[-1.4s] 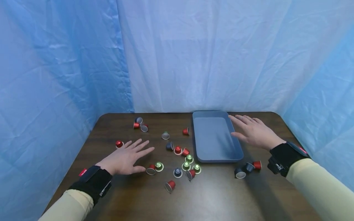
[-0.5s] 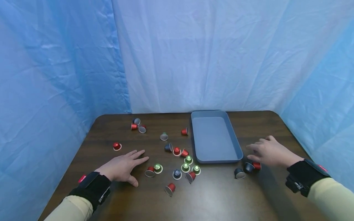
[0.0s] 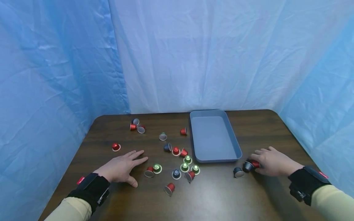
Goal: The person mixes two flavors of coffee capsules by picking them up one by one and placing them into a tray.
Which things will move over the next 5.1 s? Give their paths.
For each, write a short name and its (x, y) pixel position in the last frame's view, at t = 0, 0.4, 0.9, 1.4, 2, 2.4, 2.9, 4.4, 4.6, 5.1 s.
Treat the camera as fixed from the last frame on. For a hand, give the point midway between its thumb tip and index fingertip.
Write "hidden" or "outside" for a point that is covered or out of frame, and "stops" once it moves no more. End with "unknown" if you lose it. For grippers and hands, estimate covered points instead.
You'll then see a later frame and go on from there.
red coffee capsule: (256, 164) (256, 165) (255, 150) (239, 147) (232, 151) (231, 154) stops
right hand: (249, 166) (251, 167) (251, 154) (236, 150) (228, 153) (227, 155) (226, 152) (244, 170) (244, 170) (242, 166)

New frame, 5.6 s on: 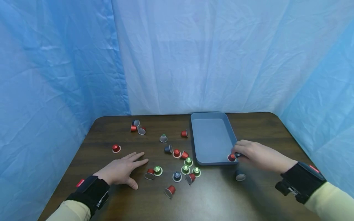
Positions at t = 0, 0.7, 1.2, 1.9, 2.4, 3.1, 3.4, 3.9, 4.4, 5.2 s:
dark blue coffee capsule: (238, 154) (221, 152) (222, 157) stops
dark blue coffee capsule: (240, 176) (240, 176) (240, 176) (240, 176) (240, 176) (233, 174) (232, 172) (235, 175) (231, 169) (216, 153)
right hand: (232, 159) (218, 154) (219, 157) (218, 156) (228, 154) (233, 176) (231, 176) (231, 178) (224, 173) (213, 155)

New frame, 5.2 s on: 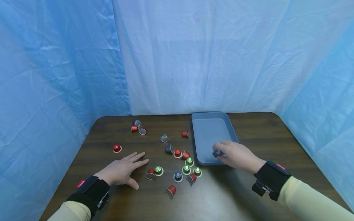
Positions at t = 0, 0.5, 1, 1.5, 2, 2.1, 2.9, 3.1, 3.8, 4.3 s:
red coffee capsule: (150, 174) (150, 174) (150, 174) (150, 174) (150, 174) (150, 174) (153, 172) (151, 169) (145, 158) (161, 143)
right hand: (214, 156) (212, 157) (211, 158) (214, 148) (238, 142) (238, 144) (235, 147) stops

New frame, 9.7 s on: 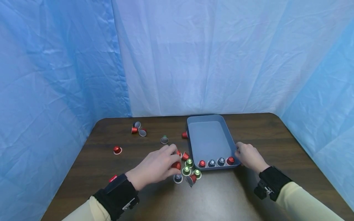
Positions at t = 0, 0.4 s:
red coffee capsule: (176, 166) (184, 152)
left hand: (178, 170) (185, 157)

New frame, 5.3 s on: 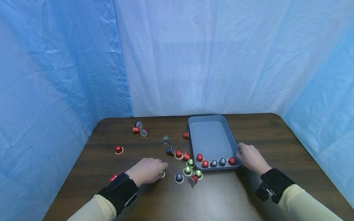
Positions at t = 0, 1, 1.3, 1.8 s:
green coffee capsule: (163, 174) (179, 157) (184, 154) (193, 153)
left hand: (162, 175) (177, 159) (182, 155) (190, 155)

